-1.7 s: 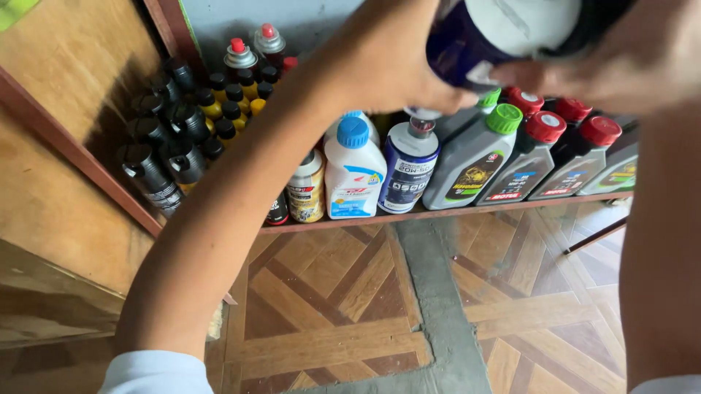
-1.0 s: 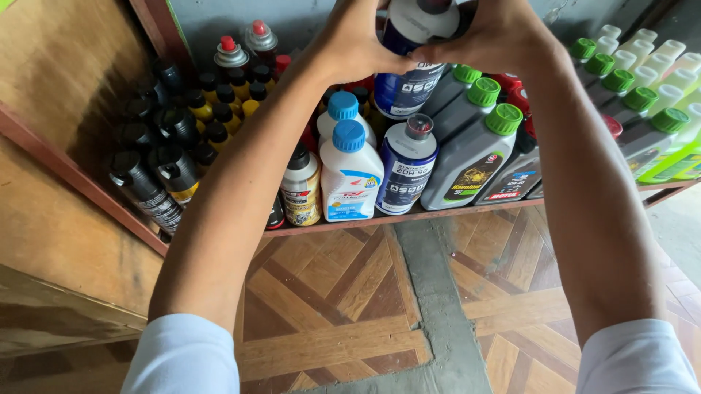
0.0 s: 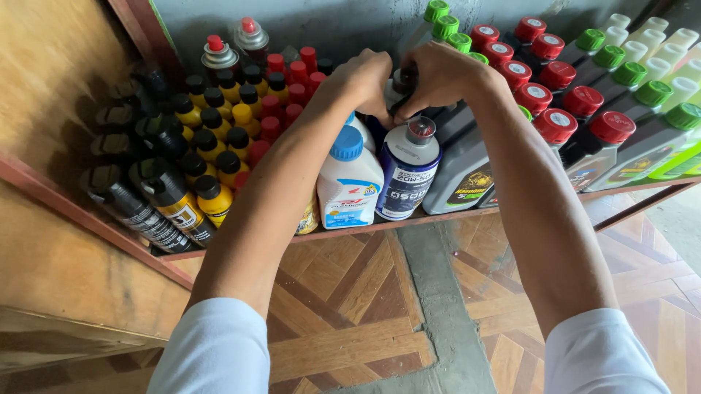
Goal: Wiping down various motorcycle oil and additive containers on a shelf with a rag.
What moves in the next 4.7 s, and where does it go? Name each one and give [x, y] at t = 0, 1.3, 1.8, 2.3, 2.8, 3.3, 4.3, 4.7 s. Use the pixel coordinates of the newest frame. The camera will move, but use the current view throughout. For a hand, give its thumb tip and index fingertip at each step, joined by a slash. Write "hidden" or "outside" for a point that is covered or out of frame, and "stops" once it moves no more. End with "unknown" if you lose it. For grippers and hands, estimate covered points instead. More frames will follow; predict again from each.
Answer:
navy blue oil can with clear cap: [399, 101] [393, 116] stops
small yellow bottle with black cap: hidden hidden [400, 59] [380, 69] [318, 304] [313, 309] [310, 315] [315, 319]
dark gray rag: hidden hidden hidden [466, 29] [434, 211] [301, 324] [292, 314] [324, 303]
left hand: [389, 128]/[376, 87] [363, 79]/[369, 76] [370, 50]/[363, 41] [421, 112]/[397, 34] [307, 294]/[326, 280] [305, 307]/[327, 286] [300, 319]/[312, 297] [303, 330]/[324, 294]
right hand: [405, 122]/[410, 87] [397, 85]/[403, 80] [387, 24]/[419, 7] [501, 64]/outside [462, 207]/[462, 181] [314, 373]/[314, 301] [311, 392]/[310, 314] [303, 378]/[324, 294]

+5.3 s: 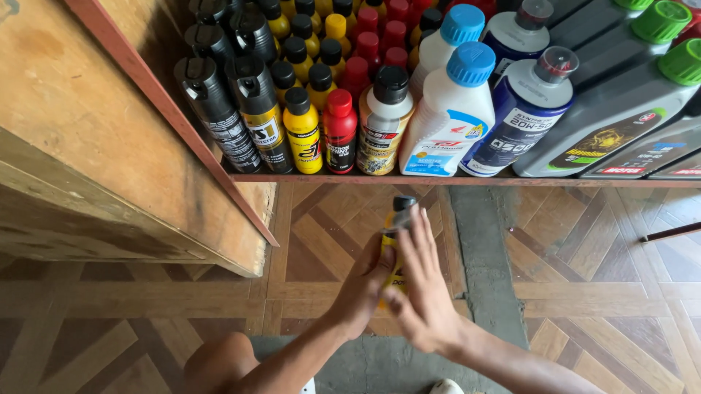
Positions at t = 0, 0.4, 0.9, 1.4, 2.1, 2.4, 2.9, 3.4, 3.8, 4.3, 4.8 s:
small yellow bottle with black cap: [394, 252] [383, 238] [366, 232] [368, 239] [372, 248] [388, 258] [398, 256] [401, 271] [404, 297] [432, 262] [445, 259]
dark gray rag: [401, 220] [387, 244] [375, 235] [389, 227] [394, 316] [422, 238] [438, 212] [426, 218] [422, 220] [486, 232] [507, 214]
left hand: [393, 249]/[412, 237] [372, 240]/[393, 222] [375, 244]/[376, 218] [395, 252]/[382, 239] [394, 270]/[390, 236] [402, 299]/[386, 242] [402, 288]/[384, 239] [413, 297]/[409, 251] [389, 306]/[430, 302] [439, 302]/[439, 247] [445, 297]/[454, 239]
right hand: [394, 292]/[399, 225] [383, 330]/[385, 266] [374, 340]/[376, 258] [369, 331]/[387, 249] [392, 313]/[366, 289] [422, 264]/[414, 221] [401, 282]/[420, 234] [420, 277]/[426, 228] [446, 254]/[428, 214] [464, 246]/[467, 216] [503, 236]/[488, 191]

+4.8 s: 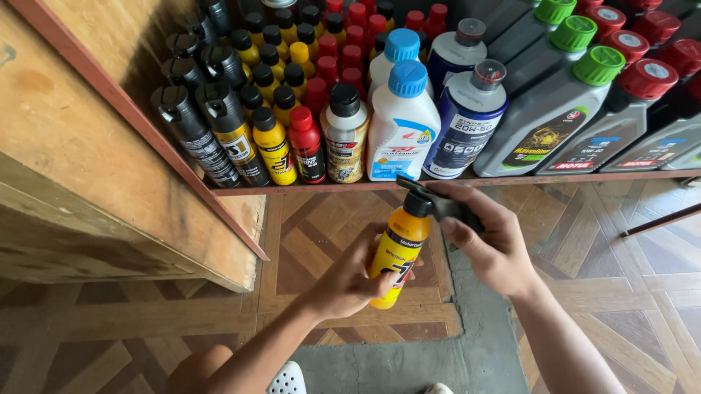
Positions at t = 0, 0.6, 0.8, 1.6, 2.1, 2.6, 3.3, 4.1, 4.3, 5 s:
small yellow bottle with black cap: [399, 250] [464, 222] [525, 76] [467, 6] [454, 32] hidden hidden hidden hidden hidden
small red bottle with dark label: [436, 22] [436, 22] [436, 22] hidden hidden hidden [441, 37] outside outside [348, 233]
dark gray rag: [447, 206] [517, 194] [611, 36] outside [459, 13] hidden hidden hidden outside [326, 245]
left hand: [400, 283]/[406, 232] [469, 260]/[480, 183] [528, 113]/outside [468, 6]/outside [452, 38]/[453, 7] [447, 23]/[447, 1] [424, 16]/outside outside [438, 6]/outside [335, 220]/[358, 222]
right hand: [445, 225]/[430, 187] [496, 228]/[486, 185] [568, 75]/outside outside [463, 29]/[464, 18] [460, 39]/[471, 35] [456, 30]/[449, 31] outside outside [341, 323]/[342, 254]

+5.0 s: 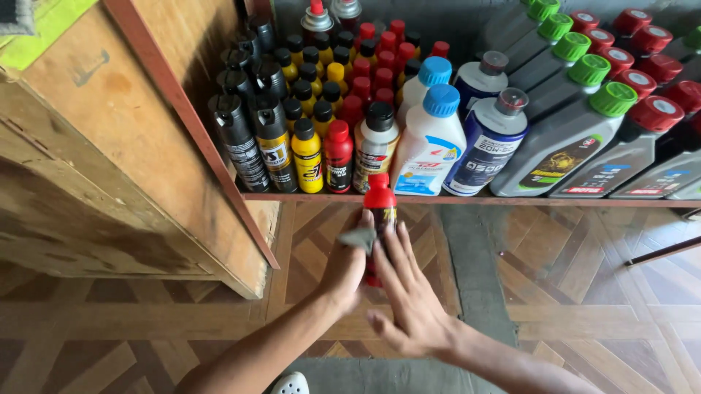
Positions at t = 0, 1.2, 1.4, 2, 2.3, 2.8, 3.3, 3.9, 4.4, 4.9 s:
small red bottle with dark label: [379, 228] [382, 232] [373, 221] [377, 240] [376, 249] [380, 266] [376, 254] [381, 247] [399, 254] [401, 245]
dark gray rag: [359, 236] [397, 218] [387, 249] [391, 261] [387, 261] [395, 264] [386, 243] [394, 246] [411, 247] [408, 252]
left hand: [366, 215]/[386, 219] [382, 246]/[380, 207] [369, 235]/[375, 202] [379, 261]/[372, 211] [378, 276]/[366, 223] [375, 285]/[373, 237] [373, 270]/[373, 226] [379, 260]/[386, 223] [391, 271]/[400, 231] [388, 257]/[402, 220]
right hand: [371, 312]/[374, 246] [394, 232]/[399, 203] [383, 274]/[377, 254] [402, 267]/[396, 247] [382, 280]/[388, 265] [393, 285]/[415, 247] [392, 279]/[382, 255] [394, 272]/[401, 227] [411, 253]/[410, 217] [405, 258]/[408, 221]

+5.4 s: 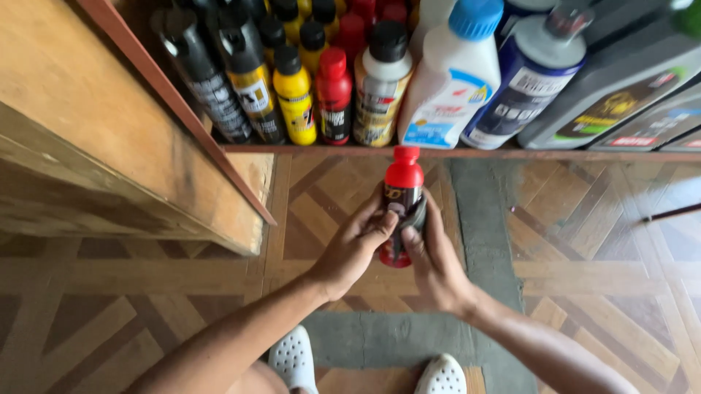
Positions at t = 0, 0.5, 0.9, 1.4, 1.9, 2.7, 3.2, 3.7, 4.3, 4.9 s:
small red bottle with dark label: [401, 207] [386, 225] [382, 231] [380, 225] [391, 236] [399, 229] [403, 233] [403, 225] [407, 220] [408, 240]
dark gray rag: [414, 219] [395, 241] [389, 245] [388, 248] [398, 235] [408, 245] [415, 233] [412, 239] [410, 249] [426, 229]
left hand: [398, 215]/[390, 180] [387, 223]/[386, 196] [375, 227]/[381, 212] [376, 227]/[380, 207] [393, 250]/[389, 208] [397, 249]/[393, 207] [397, 254]/[397, 213] [397, 245]/[399, 207] [397, 242]/[401, 205] [401, 252]/[407, 227]
right hand: [403, 233]/[415, 184] [385, 260]/[404, 203] [381, 260]/[394, 209] [381, 260]/[397, 206] [395, 242]/[400, 196] [405, 246]/[397, 208] [409, 241]/[399, 207] [402, 246]/[392, 214] [405, 253]/[407, 212] [421, 230]/[423, 192]

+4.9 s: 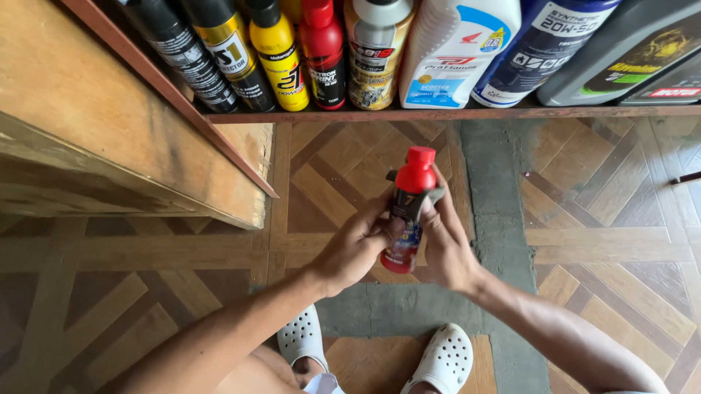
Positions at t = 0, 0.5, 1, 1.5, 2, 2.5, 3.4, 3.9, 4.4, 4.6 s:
small red bottle with dark label: [409, 210] [403, 203] [407, 218] [401, 209] [390, 206] [387, 220] [391, 229] [383, 266] [392, 205] [390, 194]
dark gray rag: [428, 198] [415, 203] [445, 181] [421, 175] [414, 171] [410, 184] [434, 185] [458, 228] [433, 174] [413, 207]
left hand: [401, 223]/[408, 196] [402, 208]/[411, 176] [402, 211]/[408, 184] [415, 242]/[398, 199] [406, 234]/[394, 196] [418, 244]/[394, 200] [403, 244]/[397, 207] [393, 250]/[419, 252] [407, 223]/[407, 195] [405, 221]/[403, 177]
right hand: [422, 200]/[426, 158] [413, 206]/[417, 163] [451, 188]/[409, 142] [422, 178]/[418, 133] [411, 175]/[398, 162] [407, 188]/[395, 152] [424, 198]/[430, 129] [464, 240]/[477, 207] [420, 176]/[427, 154] [411, 202]/[393, 184]

